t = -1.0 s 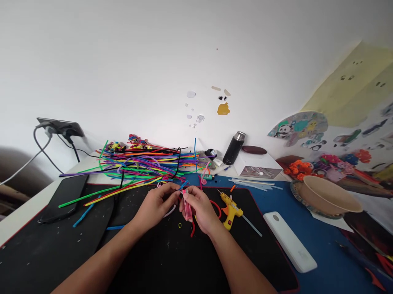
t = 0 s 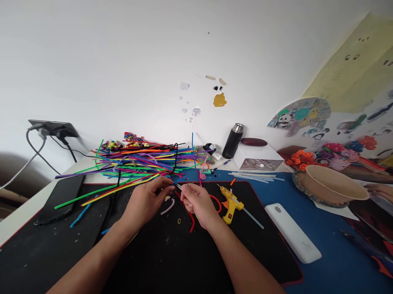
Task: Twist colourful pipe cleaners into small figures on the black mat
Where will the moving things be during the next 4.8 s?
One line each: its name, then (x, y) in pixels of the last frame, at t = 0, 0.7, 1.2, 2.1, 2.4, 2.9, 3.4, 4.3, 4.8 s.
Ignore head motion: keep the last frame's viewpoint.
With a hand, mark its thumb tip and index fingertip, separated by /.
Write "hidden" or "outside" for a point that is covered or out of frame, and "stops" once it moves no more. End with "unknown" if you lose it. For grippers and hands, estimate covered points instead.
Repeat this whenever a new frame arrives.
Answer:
long blue pipe cleaner: (174, 182) (178, 187) (180, 188) (179, 190) (179, 190) (180, 189) (179, 188) (179, 189) (178, 192)
left hand: (174, 187)/(173, 186) (178, 188)/(175, 195) (180, 190)/(176, 196) (181, 190)/(176, 200) (179, 191)/(175, 201) (179, 191)/(176, 195) (176, 192)/(174, 192) (176, 192)/(175, 193) (181, 192)/(174, 201)
right hand: (182, 184)/(184, 199) (183, 188)/(191, 201) (184, 188)/(189, 201) (182, 190)/(188, 202) (181, 190)/(187, 203) (182, 190)/(188, 202) (181, 190)/(187, 202) (179, 192)/(185, 204) (177, 195)/(181, 205)

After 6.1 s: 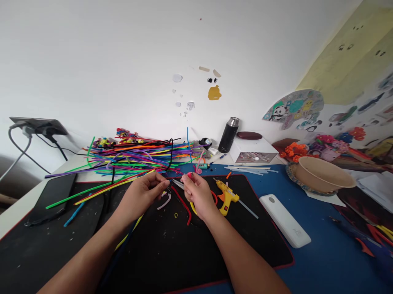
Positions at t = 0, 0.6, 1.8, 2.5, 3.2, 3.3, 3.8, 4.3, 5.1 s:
long blue pipe cleaner: (131, 230) (136, 223) (172, 181) (136, 217) (173, 184) stops
pink lighter: (190, 180) (192, 178) (184, 185) (183, 187) (184, 186) stops
left hand: (173, 181)/(165, 189) (176, 186)/(169, 200) (172, 184)/(170, 187) (172, 187)/(166, 196) (173, 187)/(168, 194) (173, 187)/(168, 194) (170, 189)/(168, 191) (173, 186)/(170, 193) (172, 182)/(167, 191)
right hand: (183, 174)/(185, 181) (183, 175)/(184, 181) (180, 177)/(187, 194) (179, 182)/(186, 196) (179, 183)/(186, 195) (179, 183)/(186, 195) (179, 183)/(187, 195) (179, 182)/(187, 195) (176, 181)/(181, 188)

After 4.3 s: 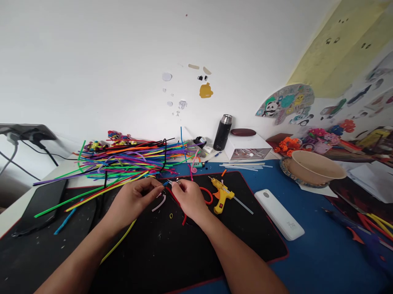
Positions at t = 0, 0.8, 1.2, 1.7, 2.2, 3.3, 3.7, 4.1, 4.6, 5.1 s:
long blue pipe cleaner: (166, 184) (163, 182) (166, 186) (124, 230) (121, 235) (123, 235) (123, 234) (168, 186) stops
pink lighter: (177, 185) (175, 184) (183, 179) (184, 177) hidden (174, 187) (177, 186) (175, 186) stops
left hand: (165, 187)/(163, 194) (163, 182)/(160, 192) (169, 188)/(163, 198) (164, 181)/(160, 192) (166, 182)/(162, 193) (168, 188)/(165, 197) (170, 189)/(166, 197) (166, 189)/(165, 191) (162, 190)/(163, 186) (162, 187)/(162, 185)
right hand: (172, 183)/(180, 195) (168, 181)/(174, 189) (173, 177)/(176, 182) (177, 172)/(176, 179) unknown

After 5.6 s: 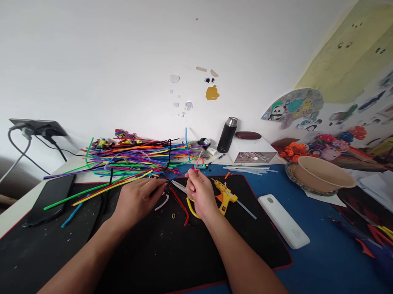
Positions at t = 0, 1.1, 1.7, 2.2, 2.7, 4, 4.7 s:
pink lighter: (195, 174) (184, 179) (178, 187) (178, 188) (179, 189) (177, 187) (195, 175)
right hand: (189, 168)/(187, 178) (181, 173)/(178, 184) (170, 184)/(178, 198) (173, 187)/(180, 198) (173, 186)/(180, 197) (168, 188)/(176, 195) (186, 170)/(188, 177)

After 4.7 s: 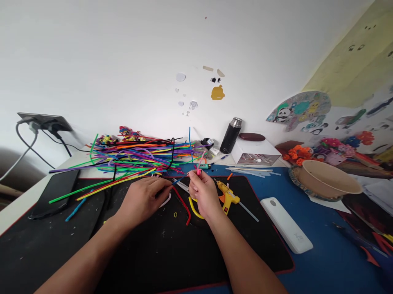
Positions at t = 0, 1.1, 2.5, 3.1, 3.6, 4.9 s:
pink lighter: (199, 175) (201, 173) (191, 180) (191, 180) (192, 179) (193, 176)
left hand: (171, 187)/(171, 188) (174, 185)/(171, 193) (174, 186)/(174, 192) (174, 186)/(173, 195) (176, 190)/(178, 195) (170, 182)/(167, 190)
right hand: (190, 170)/(191, 176) (193, 167)/(190, 172) (180, 177)/(180, 182) (179, 177)/(181, 183) (181, 176)/(183, 183) (185, 171)/(184, 180)

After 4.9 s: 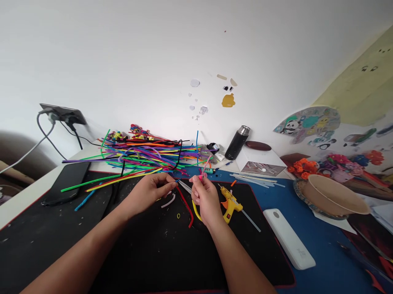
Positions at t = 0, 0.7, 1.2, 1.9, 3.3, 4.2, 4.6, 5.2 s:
long blue pipe cleaner: (177, 182) (146, 212) (126, 231) (126, 233) (134, 215) (135, 218) (133, 220) (133, 222)
pink lighter: (201, 180) (183, 187) (182, 188) (183, 193) (186, 182) (193, 181) stops
left hand: (179, 184)/(174, 191) (178, 183)/(175, 194) (175, 185)/(173, 196) (177, 190)/(173, 200) (155, 160)/(155, 168) (161, 164)/(157, 174) (161, 163)/(161, 172) (161, 164)/(162, 174)
right hand: (194, 174)/(191, 182) (180, 185)/(181, 200) (177, 189)/(185, 203) (176, 195)/(180, 204) (179, 180)/(184, 187) (201, 209)/(201, 200) (204, 208)/(201, 202) (196, 208)/(195, 195)

